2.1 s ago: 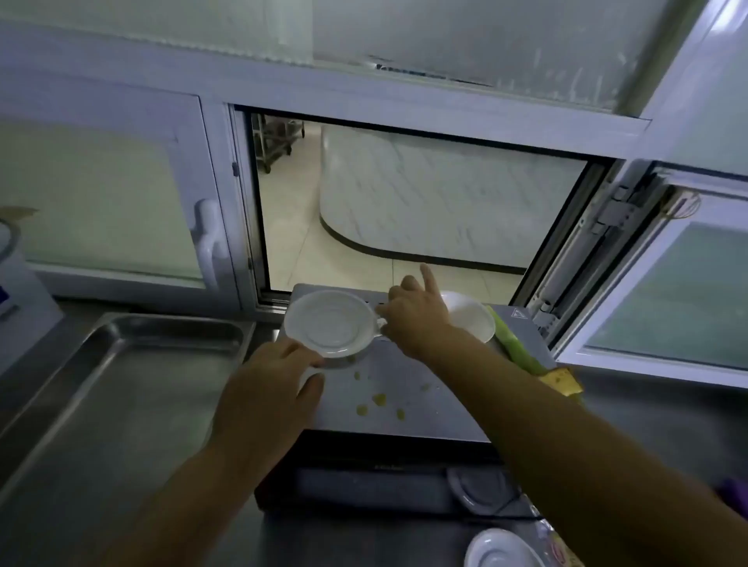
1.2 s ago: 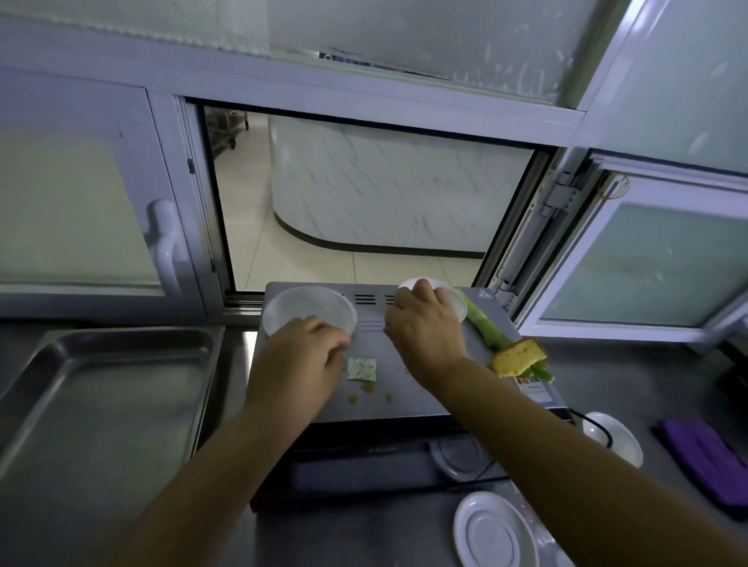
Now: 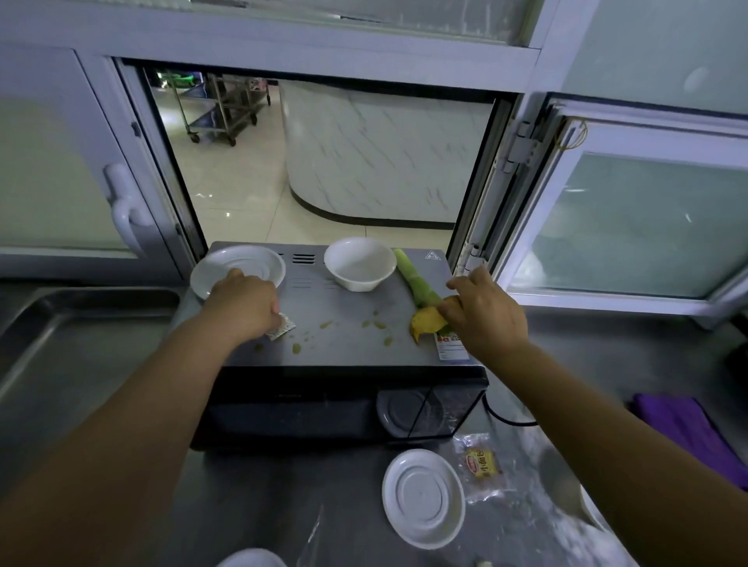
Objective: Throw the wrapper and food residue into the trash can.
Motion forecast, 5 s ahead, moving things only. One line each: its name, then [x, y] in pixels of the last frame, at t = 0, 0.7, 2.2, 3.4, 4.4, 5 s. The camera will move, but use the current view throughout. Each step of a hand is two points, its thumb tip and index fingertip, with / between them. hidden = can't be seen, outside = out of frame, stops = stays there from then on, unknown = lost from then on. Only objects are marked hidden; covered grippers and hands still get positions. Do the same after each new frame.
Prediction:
small white sachet: [282, 326] [334, 327] [237, 525] [460, 544] [453, 532] [490, 533]
yellow cake piece: [428, 321] [425, 324] [252, 511] [461, 524] [447, 511] [482, 512]
clear wrapper with yellow label: [480, 464] [480, 464] [480, 464] [480, 464] [477, 470] [494, 511]
clear plastic strip: [312, 534] [312, 534] outside [468, 545] hidden hidden
left hand: [278, 315]/[277, 318] [322, 312]/[328, 298] [229, 519]/[237, 494] [465, 546]/[460, 529] [450, 521]/[444, 513] [484, 518]/[480, 511]
right hand: [441, 297]/[450, 283] [432, 313]/[451, 307] outside/[305, 556] [467, 545]/[476, 556] [504, 475]/[507, 480] [520, 538]/[531, 541]

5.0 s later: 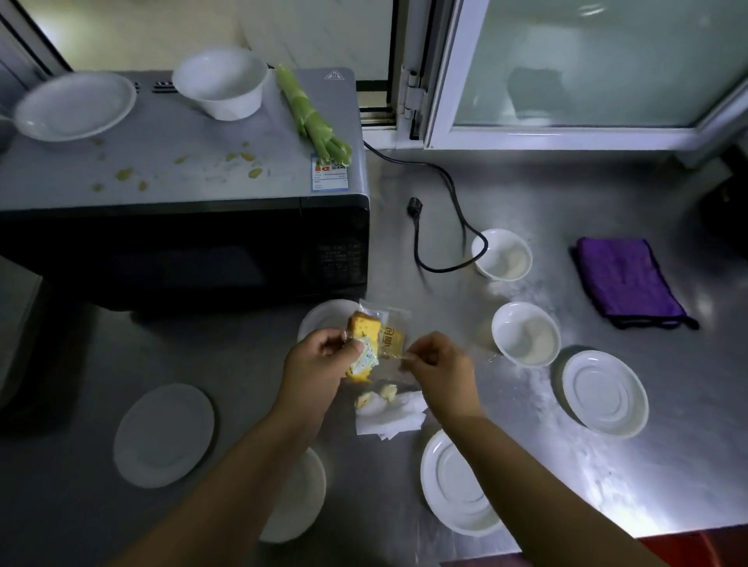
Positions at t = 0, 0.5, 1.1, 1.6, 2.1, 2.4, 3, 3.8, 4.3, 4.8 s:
small white sachet: [366, 354] [330, 389] [271, 390] [262, 396] [260, 400] [279, 398] [285, 395] [337, 399] hidden hidden
yellow cake piece: [363, 339] [332, 370] [272, 377] [263, 383] [261, 386] [280, 384] [287, 382] [341, 387] outside outside
clear wrapper with yellow label: [389, 341] [349, 389] [293, 401] [284, 407] [283, 411] [300, 411] [303, 408] [352, 412] [646, 542] outside
white tissue with food scraps: [389, 413] [389, 413] [389, 413] [389, 413] [373, 415] [378, 414] [381, 414] [414, 407] [602, 490] outside
left hand: [360, 342]/[355, 336] [328, 373]/[321, 364] [267, 374]/[247, 349] [260, 381]/[245, 359] [259, 383]/[243, 363] [277, 384]/[265, 360] [285, 380]/[270, 359] [337, 382]/[329, 366] [671, 539]/[666, 516] outside
right hand: [404, 359]/[409, 360] [358, 397]/[362, 400] [386, 392]/[391, 384] [358, 395]/[360, 383] [368, 396]/[370, 390] [382, 421]/[387, 411] [379, 412]/[378, 392] [421, 414]/[427, 417] outside outside

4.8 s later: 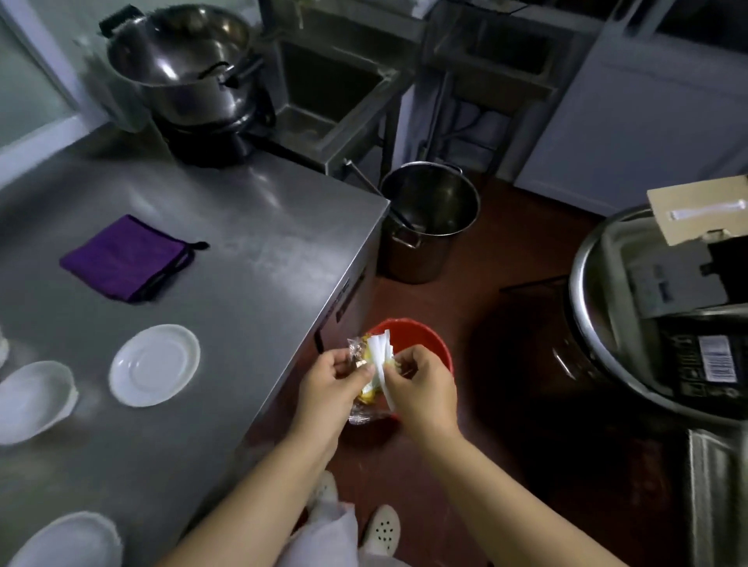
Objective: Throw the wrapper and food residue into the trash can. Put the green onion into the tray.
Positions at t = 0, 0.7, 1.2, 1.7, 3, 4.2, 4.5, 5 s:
yellow cake piece: [366, 386] [403, 345] [407, 337] [407, 337] hidden hidden hidden hidden
clear wrapper with yellow label: [362, 380] [400, 344] hidden hidden hidden hidden hidden hidden
white tissue with food scraps: [380, 360] [408, 368] [401, 378] [401, 378] [401, 378] hidden hidden hidden
left hand: [371, 366]/[357, 351] [404, 339]/[401, 331] [396, 351]/[395, 344] [412, 325]/[413, 315] [75, 517]/[78, 517] unknown
right hand: [390, 365]/[397, 372] [422, 338]/[419, 340] [430, 356]/[430, 356] [456, 323]/[454, 325] [166, 426]/[172, 421] outside outside outside

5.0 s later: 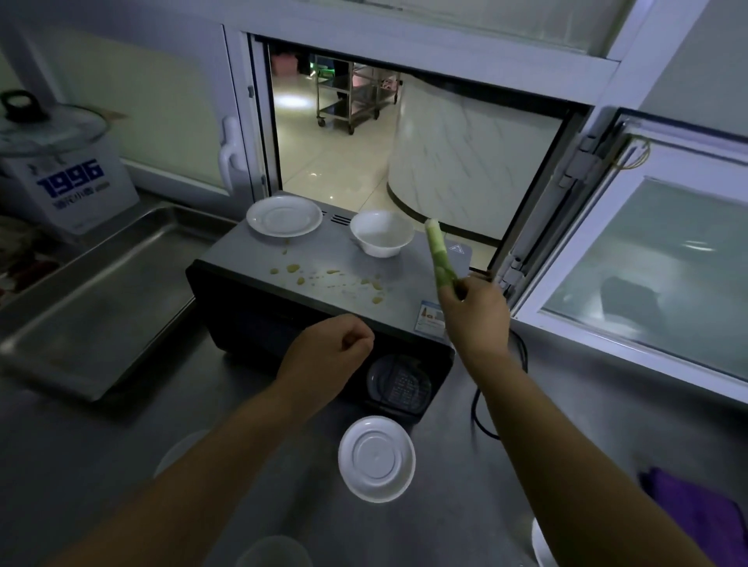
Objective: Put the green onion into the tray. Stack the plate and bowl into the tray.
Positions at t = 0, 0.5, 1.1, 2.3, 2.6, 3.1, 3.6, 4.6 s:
green onion stalk: [442, 262] [247, 253] [57, 293] [38, 271] [27, 277] stops
white plate: [182, 454] [182, 454] [182, 454] [182, 454] [182, 454] [182, 454] [193, 477] [276, 467]
left hand: [366, 342]/[372, 344] [242, 285]/[249, 280] [45, 292]/[35, 292] outside outside/[3, 265] [111, 356]/[116, 353] [161, 440]/[159, 438] [240, 439]/[237, 444]
right hand: [446, 284]/[447, 305] [252, 289]/[261, 292] [61, 311]/[71, 299] [41, 313]/[45, 309] [56, 312]/[61, 308] [164, 388]/[167, 382] [227, 469]/[235, 468] [405, 470]/[407, 475]

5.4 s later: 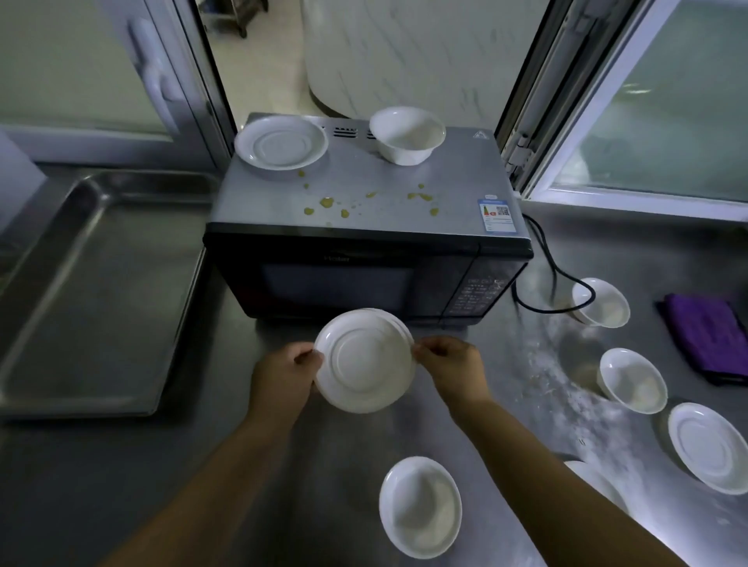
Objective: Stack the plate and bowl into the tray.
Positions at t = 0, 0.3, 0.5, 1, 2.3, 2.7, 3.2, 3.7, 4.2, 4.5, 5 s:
white plate: [363, 359] [322, 338] [267, 297] [180, 246] hidden hidden hidden hidden hidden hidden hidden
white plate: [280, 143] [280, 143] [280, 143] [276, 136] [380, 371] [527, 495] [602, 525] [605, 518] [633, 510] [727, 482] [740, 448]
white plate: [596, 483] [596, 483] [596, 483] [596, 483] [596, 483] [596, 483] [587, 499] [578, 516] hidden hidden hidden
left hand: [317, 356]/[322, 349] [269, 333]/[275, 331] [203, 293]/[208, 289] [105, 243]/[112, 241] [332, 358]/[337, 351] [486, 471]/[497, 462] [563, 511]/[558, 498] [565, 505]/[561, 497] [587, 492]/[586, 483] [676, 468]/[680, 459] [705, 453]/[711, 459]
right hand: [415, 350]/[412, 353] [375, 322]/[362, 325] [333, 243]/[323, 243] [254, 156]/[262, 152] [389, 448]/[386, 422] [588, 554]/[581, 525] [654, 558]/[648, 543] [645, 543]/[646, 539] [678, 541]/[678, 531] outside outside

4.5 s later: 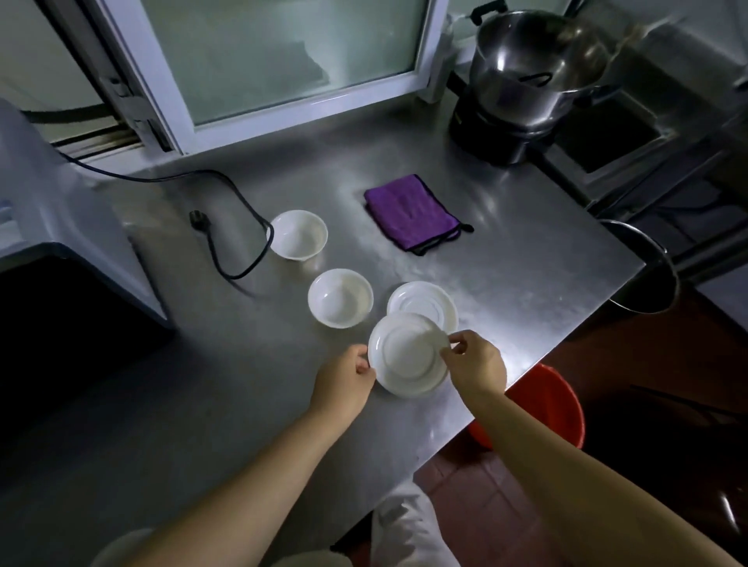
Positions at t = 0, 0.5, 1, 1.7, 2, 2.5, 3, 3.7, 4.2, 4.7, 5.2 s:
white plate: [409, 353] [420, 316] [423, 318] [143, 492] outside outside outside outside outside stops
left hand: [369, 368]/[374, 355] [403, 330]/[408, 333] [402, 337]/[410, 335] outside outside outside outside outside outside outside outside
right hand: [446, 348]/[445, 342] [456, 301]/[450, 296] [457, 301]/[453, 295] [171, 485]/[166, 478] outside outside outside outside outside outside outside

